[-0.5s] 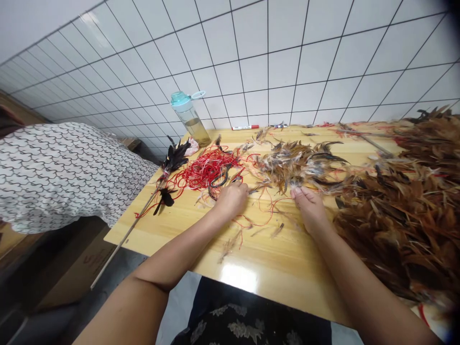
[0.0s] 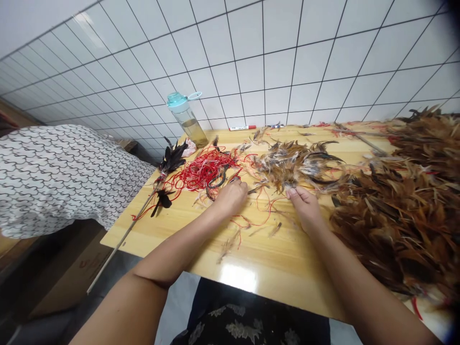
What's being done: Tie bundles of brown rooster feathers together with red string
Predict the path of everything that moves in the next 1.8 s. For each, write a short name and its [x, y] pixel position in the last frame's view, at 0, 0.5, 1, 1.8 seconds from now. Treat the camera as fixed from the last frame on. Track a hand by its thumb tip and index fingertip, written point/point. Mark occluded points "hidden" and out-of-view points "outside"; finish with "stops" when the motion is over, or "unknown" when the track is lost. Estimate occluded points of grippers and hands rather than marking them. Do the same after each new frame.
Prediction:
left hand: [244, 192]/[245, 194] [273, 184]/[271, 186] [285, 188]/[284, 188] [285, 191]/[277, 192]

